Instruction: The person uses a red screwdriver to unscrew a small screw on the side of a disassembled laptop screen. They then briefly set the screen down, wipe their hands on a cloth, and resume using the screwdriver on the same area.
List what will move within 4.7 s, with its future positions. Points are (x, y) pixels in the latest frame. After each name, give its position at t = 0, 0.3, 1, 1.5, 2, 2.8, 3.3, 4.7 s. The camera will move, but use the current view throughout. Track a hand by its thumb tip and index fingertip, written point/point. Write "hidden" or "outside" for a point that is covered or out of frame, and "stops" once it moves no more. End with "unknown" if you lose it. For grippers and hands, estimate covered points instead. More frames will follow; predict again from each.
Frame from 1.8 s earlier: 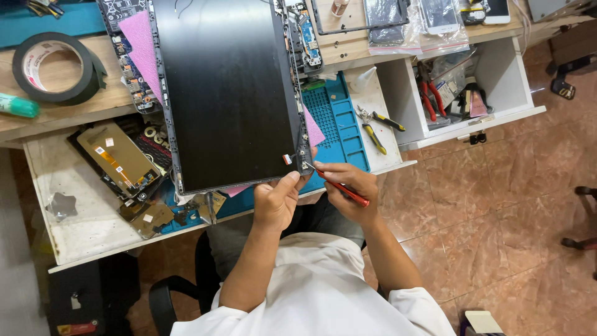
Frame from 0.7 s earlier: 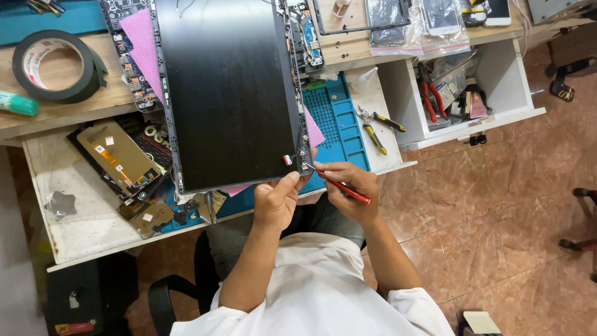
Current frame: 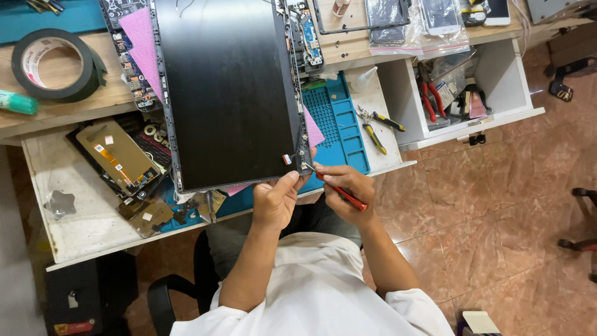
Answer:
red screwdriver: (340, 190) (343, 189) (343, 191) (344, 191) (348, 184) (345, 157) (336, 141) (337, 139)
right hand: (320, 180)/(320, 178) (326, 181)/(326, 177) (324, 186)/(327, 182) (324, 183)/(327, 179) (332, 181)/(333, 175) (330, 162)/(333, 157) (325, 153)/(328, 144) (325, 149)/(327, 142)

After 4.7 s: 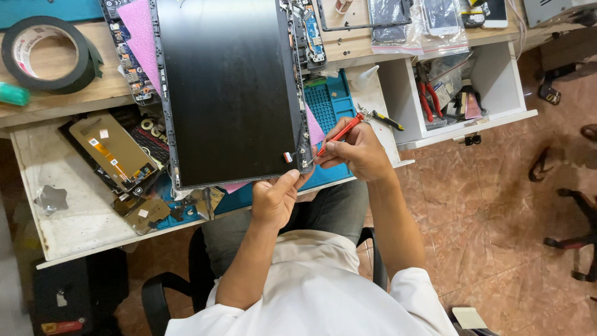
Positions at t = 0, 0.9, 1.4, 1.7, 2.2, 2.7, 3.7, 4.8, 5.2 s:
red screwdriver: (339, 136) (343, 144) (341, 144) (345, 145) (346, 154) (347, 154) (344, 149) (344, 200) (331, 198)
right hand: (326, 146)/(329, 139) (332, 149)/(336, 144) (329, 149)/(335, 145) (334, 149)/(339, 145) (334, 155)/(342, 154) (337, 154)/(345, 152) (338, 150)/(342, 147) (326, 189)/(332, 183) (319, 188)/(324, 183)

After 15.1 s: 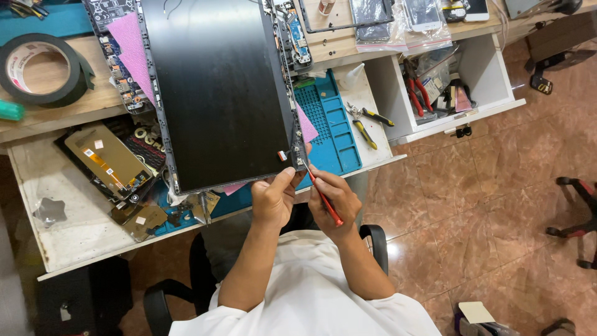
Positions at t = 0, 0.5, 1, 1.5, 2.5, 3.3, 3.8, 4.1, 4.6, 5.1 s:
red screwdriver: (323, 197) (328, 190) (332, 187) (330, 188) (335, 189) (318, 201) (321, 198) (318, 200) (322, 199) (344, 183)
right hand: (311, 185)/(314, 182) (315, 180)/(317, 174) (317, 180)/(319, 173) (314, 182)/(317, 175) (320, 182)/(323, 175) (308, 187)/(311, 183) (310, 187)/(313, 181) (308, 187)/(310, 183) (311, 187)/(314, 182) (331, 180)/(337, 169)

